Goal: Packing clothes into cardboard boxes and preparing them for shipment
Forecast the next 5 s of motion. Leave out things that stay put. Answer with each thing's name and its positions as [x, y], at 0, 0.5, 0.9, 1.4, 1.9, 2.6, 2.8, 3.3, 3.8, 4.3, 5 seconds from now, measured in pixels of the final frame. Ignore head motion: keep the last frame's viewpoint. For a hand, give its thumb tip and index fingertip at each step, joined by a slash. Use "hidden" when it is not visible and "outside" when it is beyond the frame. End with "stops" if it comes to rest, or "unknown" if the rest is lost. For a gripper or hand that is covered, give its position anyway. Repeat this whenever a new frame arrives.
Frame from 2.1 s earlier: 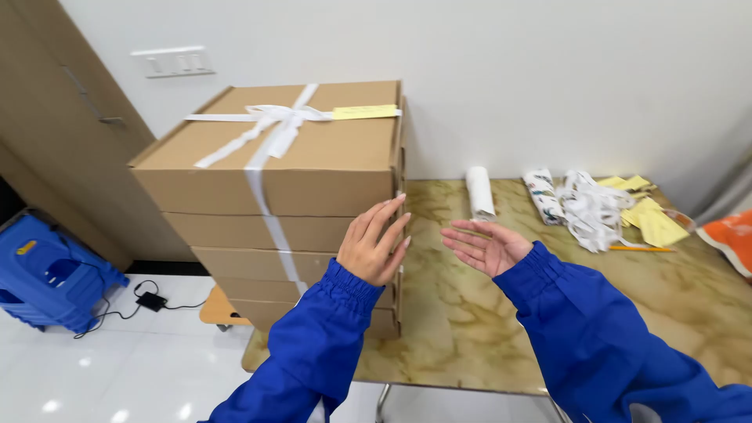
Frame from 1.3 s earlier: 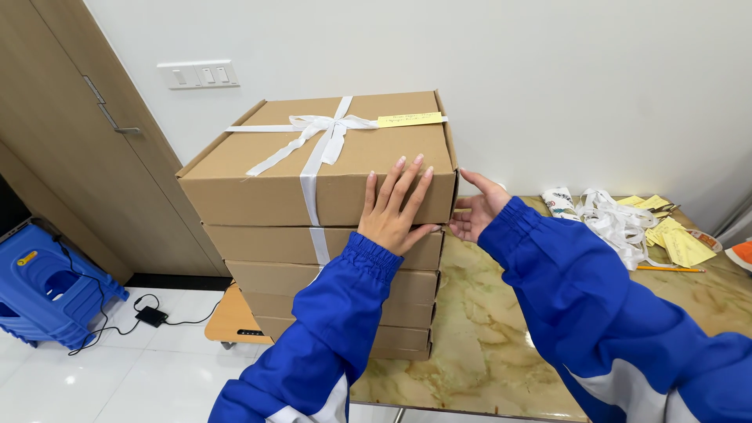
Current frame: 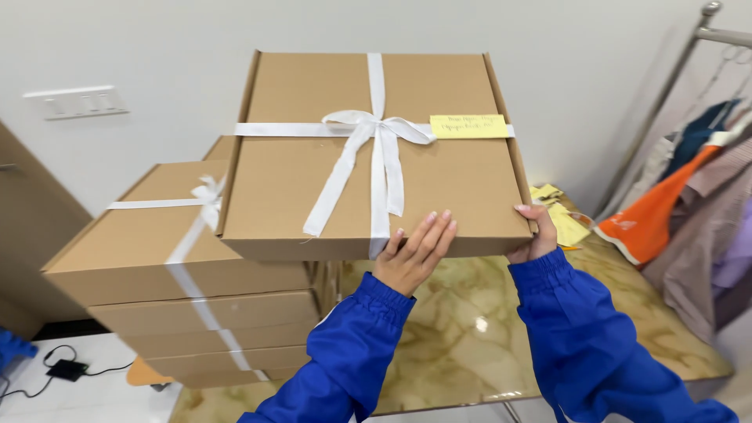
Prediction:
brown cardboard box: [376, 153] [491, 249] [482, 299] [459, 286] stops
white ribbon: [376, 127] [496, 230] [486, 278] [461, 271] stops
yellow paper note: [468, 126] [562, 226] [541, 271] [508, 266] [499, 263] stops
left hand: [434, 243]/[457, 223] [524, 315]/[550, 291] [517, 366]/[529, 325] [509, 338]/[505, 307] [466, 283]/[453, 264] [464, 281]/[451, 266] [464, 282]/[451, 268] [463, 281]/[450, 268] [463, 280]/[451, 268] [462, 279]/[450, 267] [486, 278]/[481, 267]
right hand: [521, 202]/[506, 193] [596, 276]/[577, 277] [570, 311]/[555, 323] [532, 300]/[526, 315] [519, 292]/[524, 301] [508, 281]/[512, 268] [504, 275]/[511, 264] [509, 278]/[510, 260] [509, 274]/[509, 261] [508, 274]/[513, 258] [512, 272]/[516, 257]

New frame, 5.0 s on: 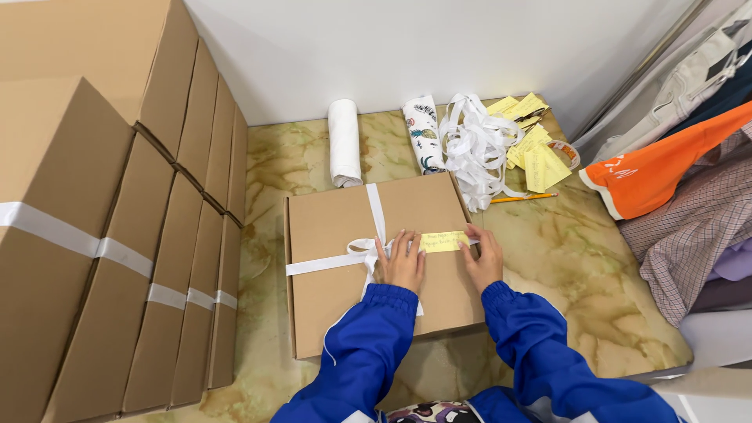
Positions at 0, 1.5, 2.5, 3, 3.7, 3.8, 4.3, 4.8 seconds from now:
white ribbon: [376, 250] [376, 250] [376, 250] [376, 250] [383, 254] [384, 255] [388, 259] [390, 259]
yellow paper note: [443, 241] [506, 225] [553, 178] stops
left hand: [424, 250]/[420, 234] [426, 253]/[424, 241] [417, 243]/[419, 235] [365, 265]/[352, 249] [356, 264]/[359, 262] [356, 264]/[358, 263] [362, 271]/[364, 271] [307, 279]/[306, 274]
right hand: [459, 243]/[467, 225] [521, 235]/[524, 242] [548, 176]/[549, 175] [464, 233]/[463, 218] [400, 268]/[401, 261] [412, 258]/[412, 252] [430, 259]/[431, 254] [501, 229]/[506, 220]

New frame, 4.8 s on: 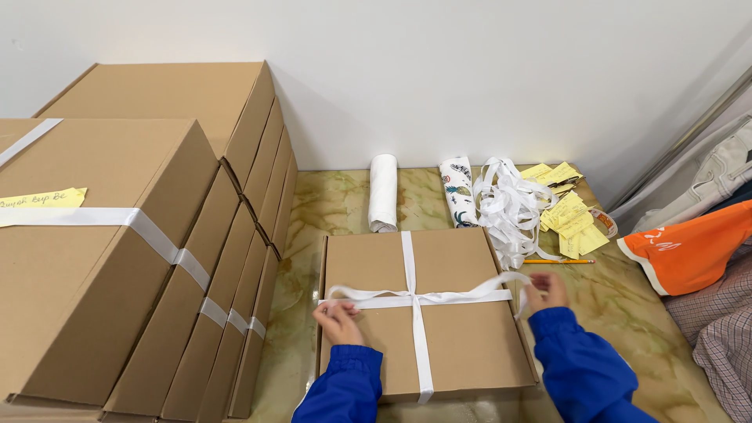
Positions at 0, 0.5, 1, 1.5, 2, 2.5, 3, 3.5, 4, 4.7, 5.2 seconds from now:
white ribbon: [415, 298] [413, 296] [411, 296] [419, 298] [424, 274] [426, 355] [425, 404] [406, 418] [402, 414] [403, 409] [401, 404]
left hand: [333, 309]/[333, 304] [423, 315]/[409, 310] [368, 296]/[366, 291] [373, 283]/[368, 292] [332, 265]/[331, 279] [313, 339]/[312, 355] [305, 394]/[310, 406] [327, 412]/[325, 413] [391, 402]/[396, 409] [424, 397]/[414, 403] outside
right hand: [527, 283]/[532, 275] [416, 286]/[420, 272] [468, 258]/[465, 257] [456, 293]/[469, 293] [510, 252]/[514, 258] [519, 326]/[530, 341] [531, 368]/[535, 384] [477, 417]/[477, 420] outside [438, 407]/[436, 400] [406, 373]/[399, 368]

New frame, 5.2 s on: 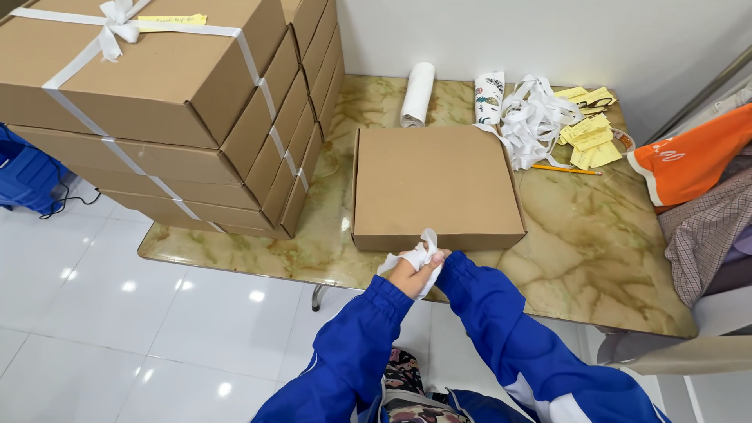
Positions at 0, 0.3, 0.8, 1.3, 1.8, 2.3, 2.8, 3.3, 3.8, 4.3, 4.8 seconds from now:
white ribbon: [418, 256] [410, 272] [403, 254] [406, 289] [410, 262] [426, 275] [400, 271] [400, 279] [410, 267] [458, 250] [487, 182]
left hand: [437, 258]/[440, 261] [407, 263]/[395, 277] [407, 241]/[410, 253] [421, 283]/[418, 292] [415, 248]/[417, 258] [440, 274]/[438, 277] [407, 262]/[406, 259] [408, 263]/[416, 262] [399, 250]/[402, 256] [443, 228]/[447, 234] [498, 170]/[495, 174]
right hand: [426, 244]/[420, 244] [436, 264]/[434, 257] [437, 266]/[433, 263] [408, 231]/[396, 247] [414, 262]/[411, 265] [442, 241]/[427, 259] [382, 282]/[394, 277] [428, 244]/[419, 250] [403, 283]/[401, 280] [463, 282]/[467, 282] [467, 202]/[479, 198]

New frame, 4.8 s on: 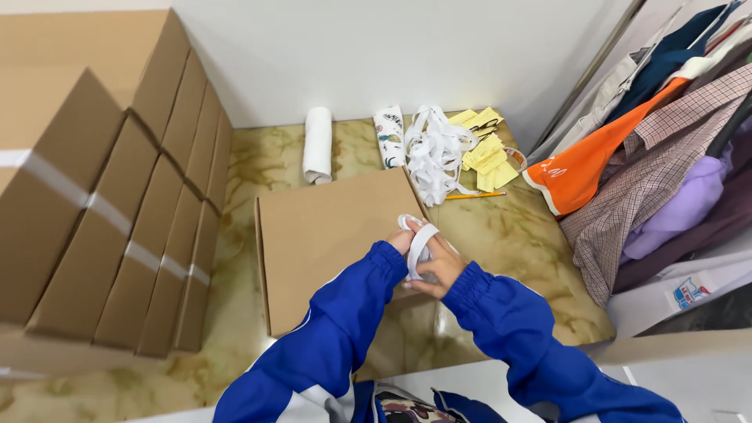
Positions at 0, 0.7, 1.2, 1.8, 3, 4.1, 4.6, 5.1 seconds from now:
white ribbon: [418, 247] [454, 170] [441, 165] hidden hidden hidden hidden hidden
tangled pile of white ribbons: [437, 150] [437, 150] [437, 150] [445, 147] [444, 122] [442, 134] stops
bunch of yellow paper notes: [485, 155] [485, 155] [485, 155] [485, 155] [485, 155] [487, 146] [496, 143] [500, 105]
left hand: [425, 227]/[424, 228] [413, 166]/[409, 170] [378, 188]/[380, 193] [394, 189]/[397, 194] [380, 180]/[385, 183] [384, 181]/[389, 183] stops
right hand: [404, 284]/[415, 275] [461, 165]/[471, 159] [457, 152]/[449, 146] [428, 201]/[429, 177] [423, 159]/[423, 148] [479, 150]/[480, 161] [493, 149]/[506, 165] [502, 104]/[515, 119]

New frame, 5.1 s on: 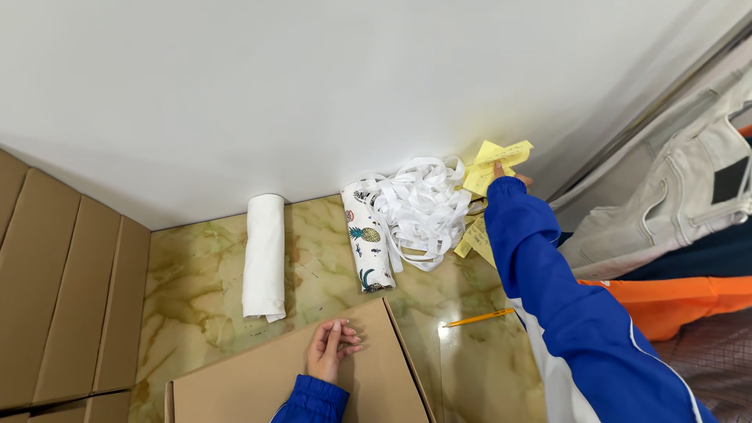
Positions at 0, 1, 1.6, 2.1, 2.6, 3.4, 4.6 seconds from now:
bunch of yellow paper notes: [496, 165] [485, 177] stops
small bunch of yellow paper notes: [477, 239] [477, 239] [499, 225] [511, 185] [489, 173] stops
yellow paper note: hidden hidden hidden [489, 230] [489, 230] [494, 228] [485, 177]
right hand: [497, 163]/[516, 179] [451, 265]/[478, 230] [488, 247]/[487, 231] [520, 194]/[522, 187] [502, 190]/[501, 179] [497, 222]/[512, 205] [532, 181]/[535, 177]

